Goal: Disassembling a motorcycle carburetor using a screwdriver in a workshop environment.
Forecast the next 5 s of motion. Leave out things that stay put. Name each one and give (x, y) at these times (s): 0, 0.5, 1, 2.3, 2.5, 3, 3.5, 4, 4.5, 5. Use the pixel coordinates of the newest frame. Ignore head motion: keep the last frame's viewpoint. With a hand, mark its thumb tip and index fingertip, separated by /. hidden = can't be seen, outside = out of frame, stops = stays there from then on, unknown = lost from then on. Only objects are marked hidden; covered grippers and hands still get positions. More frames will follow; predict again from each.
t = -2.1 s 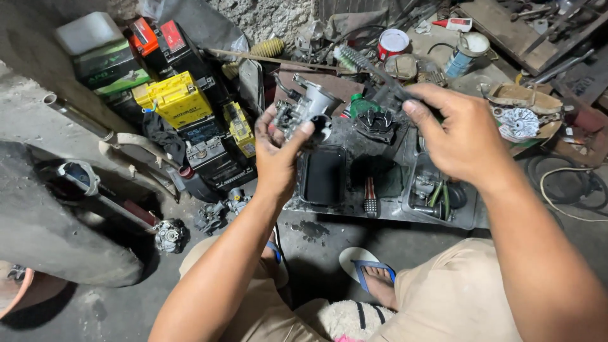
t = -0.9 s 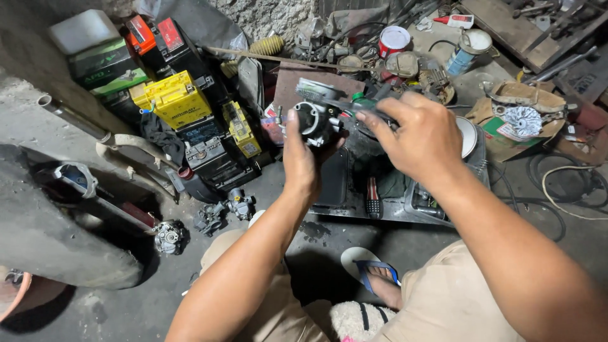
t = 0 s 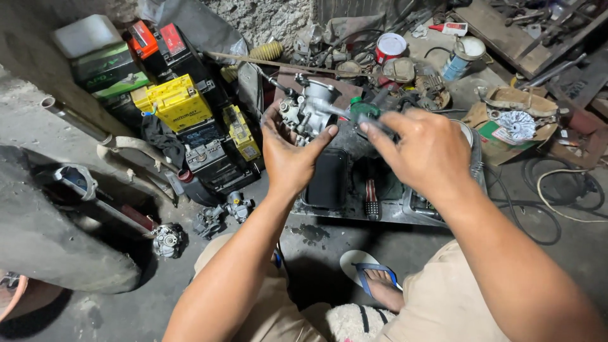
silver metal carburetor: (307, 111) (301, 108) (300, 106) (303, 109) (310, 112) (313, 113) (316, 119) (317, 117) (314, 112) (329, 123)
toothbrush with green and white bristles: (351, 117) (346, 114) (353, 133) (350, 112) (356, 111) (376, 113) (354, 125) (369, 111) (368, 119) (389, 89)
left hand: (334, 131)/(280, 103) (334, 127)/(270, 95) (320, 130)/(266, 91) (329, 128)/(275, 88) (337, 135)/(286, 92) (337, 139)/(288, 95) (337, 145)/(294, 97) (340, 143)/(294, 95) (338, 140)/(288, 96) (345, 149)/(307, 102)
right hand: (371, 125)/(381, 125) (364, 132)/(372, 121) (367, 144)/(376, 137) (375, 131)/(377, 123) (376, 127)/(372, 126) (387, 124)/(394, 119) (374, 134)/(382, 122) (384, 125)/(391, 115) (382, 131)/(385, 121) (390, 112)/(397, 113)

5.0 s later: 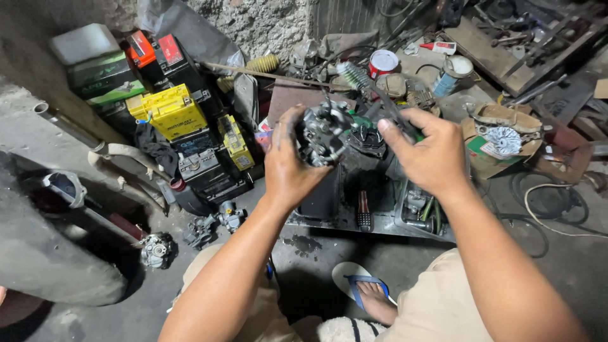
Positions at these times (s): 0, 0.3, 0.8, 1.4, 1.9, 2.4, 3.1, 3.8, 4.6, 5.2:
silver metal carburetor: (324, 131) (355, 136) (374, 127) (371, 126) (335, 117) (316, 116) (305, 105) (310, 108) (321, 111) (305, 108)
toothbrush with green and white bristles: (383, 100) (377, 118) (380, 108) (414, 87) (383, 124) (371, 141) (367, 130) (385, 141) (394, 147) (357, 154)
left hand: (340, 157)/(303, 110) (350, 171)/(342, 114) (356, 147)/(330, 119) (358, 141)/(357, 133) (328, 131)/(316, 128) (335, 139)/(296, 117) (331, 136)/(279, 107) (334, 134)/(287, 104) (335, 143)/(290, 103) (328, 141)/(274, 103)
right hand: (384, 122)/(391, 123) (372, 131)/(383, 122) (396, 118)/(406, 124) (404, 109)/(419, 109) (400, 138)/(404, 128) (384, 156)/(399, 150) (382, 135)/(398, 138) (399, 144)/(426, 173) (412, 159)/(417, 147) (376, 167)/(381, 156)

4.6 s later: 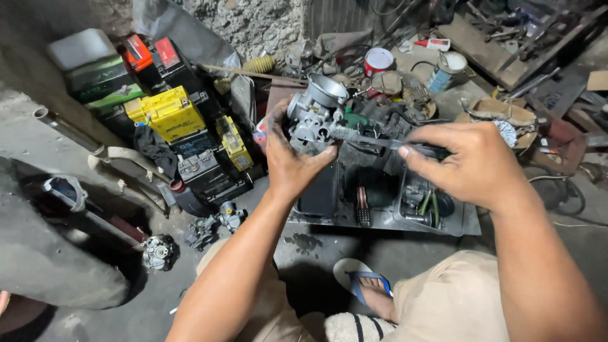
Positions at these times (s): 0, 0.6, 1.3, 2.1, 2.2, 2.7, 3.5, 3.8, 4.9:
silver metal carburetor: (316, 111) (300, 109) (309, 110) (311, 113) (318, 116) (311, 112) (351, 131) (356, 133) (357, 134)
toothbrush with green and white bristles: (388, 143) (353, 151) (384, 113) (367, 125) (365, 123) (375, 125) (390, 83) (393, 80) (391, 87)
left hand: (330, 142)/(286, 105) (324, 140)/(270, 105) (325, 141)/(279, 104) (327, 145)/(286, 105) (332, 151)/(293, 110) (329, 145)/(284, 105) (361, 166)/(322, 119) (364, 170)/(328, 123) (366, 172)/(330, 124)
right hand: (406, 154)/(410, 142) (372, 164)/(376, 153) (400, 127)/(405, 117) (381, 139)/(383, 126) (379, 136)/(381, 128) (391, 140)/(393, 135) (374, 124)/(375, 119) (374, 121)/(374, 121) (378, 124)/(378, 124)

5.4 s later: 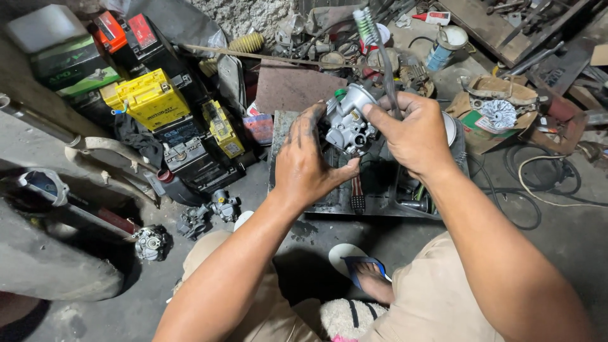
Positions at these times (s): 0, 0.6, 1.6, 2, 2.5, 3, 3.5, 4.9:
silver metal carburetor: (350, 120) (350, 120) (306, 100) (317, 103) (323, 101) (333, 108) (341, 118) (315, 112)
toothbrush with green and white bristles: (386, 66) (384, 67) (353, 98) (354, 105) (367, 117) (390, 97) (396, 117) (366, 115)
left hand: (358, 161)/(320, 110) (358, 163)/(321, 111) (325, 139)/(277, 94) (330, 140)/(291, 94) (330, 144)/(295, 92) (343, 152)/(303, 97) (347, 156)/(310, 101) (329, 153)/(285, 95)
right hand: (374, 108)/(373, 109) (371, 110)/(371, 110) (374, 112)/(379, 111) (368, 119)/(369, 122) (384, 126)/(388, 127) (405, 109)/(417, 138) (409, 126)/(419, 120) (380, 125)/(389, 123)

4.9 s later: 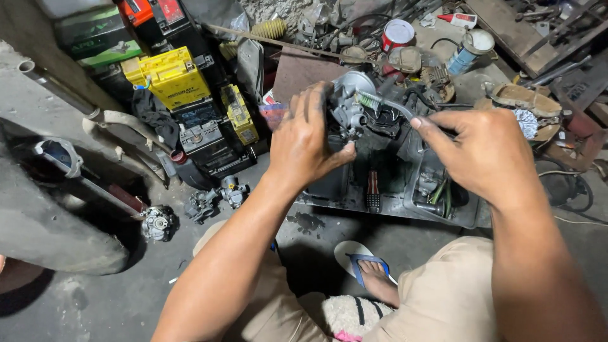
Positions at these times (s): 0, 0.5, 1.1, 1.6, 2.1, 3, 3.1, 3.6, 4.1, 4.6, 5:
silver metal carburetor: (349, 105) (358, 108) (378, 118) (373, 108) (348, 102) (366, 108) (364, 107) (364, 108) (374, 111) (389, 124) (381, 118)
toothbrush with green and white bristles: (404, 112) (410, 109) (424, 124) (422, 124) (403, 115) (427, 125) (424, 122) (452, 109) (420, 129) (418, 134) (417, 128)
left hand: (357, 149)/(320, 84) (366, 149)/(329, 88) (375, 161)/(348, 93) (377, 148)/(342, 90) (356, 142)/(316, 89) (359, 151)/(347, 98) (359, 150)/(346, 96) (357, 149)/(343, 92) (368, 152)/(350, 88) (380, 165)/(369, 99) (374, 157)/(360, 93)
right hand: (418, 124)/(425, 123) (421, 121)/(427, 114) (449, 133)/(461, 125) (439, 137)/(450, 164) (417, 130)/(420, 141) (436, 138)/(463, 145) (434, 136)/(462, 139) (465, 124)/(488, 132) (436, 144)/(451, 138) (428, 147)/(436, 139) (432, 143)/(440, 138)

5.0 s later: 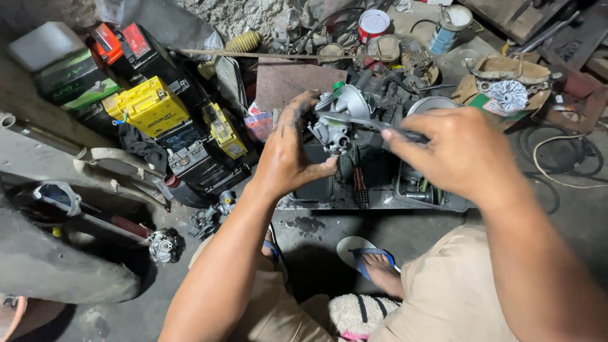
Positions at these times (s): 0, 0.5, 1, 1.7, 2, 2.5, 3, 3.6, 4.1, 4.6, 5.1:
silver metal carburetor: (337, 119) (305, 98) (295, 98) (290, 97) (293, 99) (300, 96) (296, 94) (303, 99) (311, 102) (318, 111) (336, 111)
toothbrush with green and white bristles: (372, 123) (341, 130) (328, 123) (330, 124) (332, 122) (365, 104) (360, 105) (356, 116) (359, 114) (368, 74) (390, 84)
left hand: (338, 157)/(312, 98) (323, 134)/(276, 95) (315, 131)/(258, 94) (311, 134)/(262, 85) (311, 136)/(267, 87) (311, 131)/(274, 90) (306, 131)/(272, 91) (309, 136)/(280, 92) (319, 142)/(286, 93) (325, 149)/(292, 100) (334, 157)/(278, 89)
right hand: (386, 136)/(398, 129) (358, 146)/(377, 148) (346, 146)/(359, 144) (350, 143)/(353, 136) (356, 144)/(358, 135) (380, 115)/(389, 105) (379, 120)/(387, 106) (371, 130)/(382, 117) (373, 129)/(389, 117) (364, 110)/(372, 108) (370, 98)/(378, 119)

